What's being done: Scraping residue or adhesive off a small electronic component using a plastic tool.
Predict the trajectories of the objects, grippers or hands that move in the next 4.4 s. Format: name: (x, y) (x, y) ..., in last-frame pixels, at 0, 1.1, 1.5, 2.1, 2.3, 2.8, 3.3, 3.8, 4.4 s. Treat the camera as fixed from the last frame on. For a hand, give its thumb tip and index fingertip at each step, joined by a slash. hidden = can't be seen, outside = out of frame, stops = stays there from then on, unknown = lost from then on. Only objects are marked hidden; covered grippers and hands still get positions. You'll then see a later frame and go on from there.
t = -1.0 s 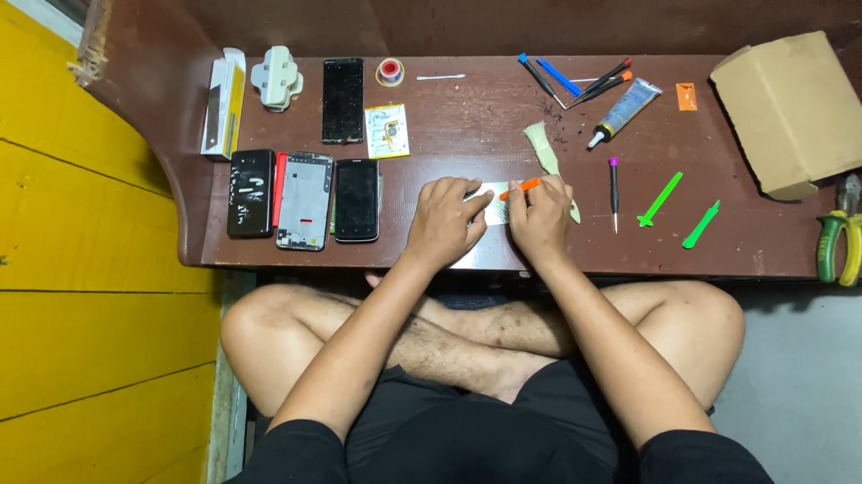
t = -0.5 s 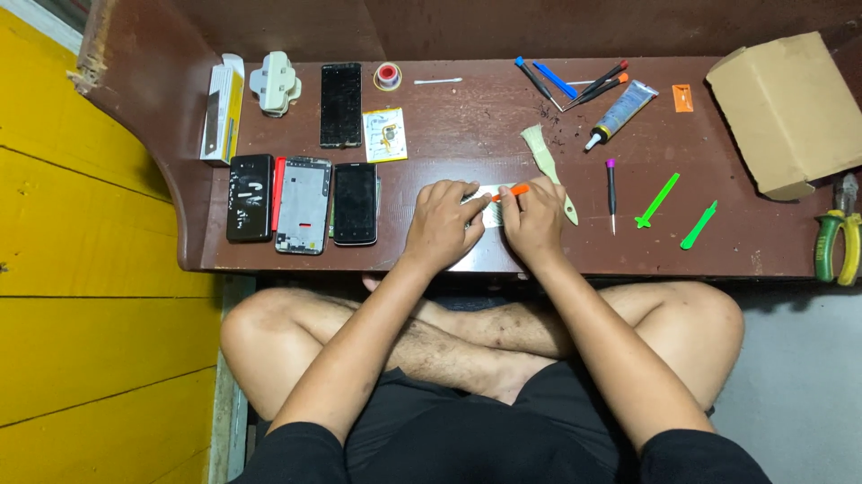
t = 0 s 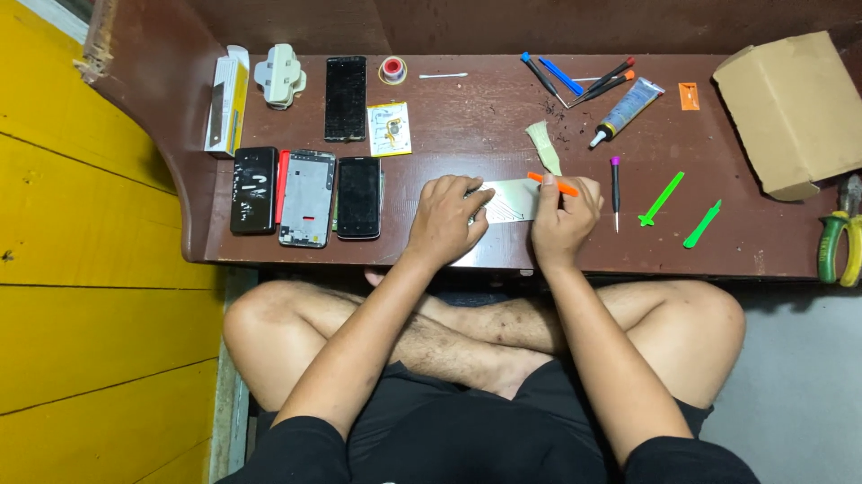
orange plastic pry tool: (552, 184) (514, 200) (514, 197) (515, 197) (514, 199) (529, 190) (525, 185) (526, 186) (515, 183)
right hand: (546, 175)/(542, 188) (514, 207)/(515, 206) (514, 204)/(513, 201) (514, 206)/(516, 204) (514, 206)/(516, 204) (533, 195)/(528, 191) (527, 191)/(521, 188) (526, 190)/(523, 187) (518, 187)/(515, 185)

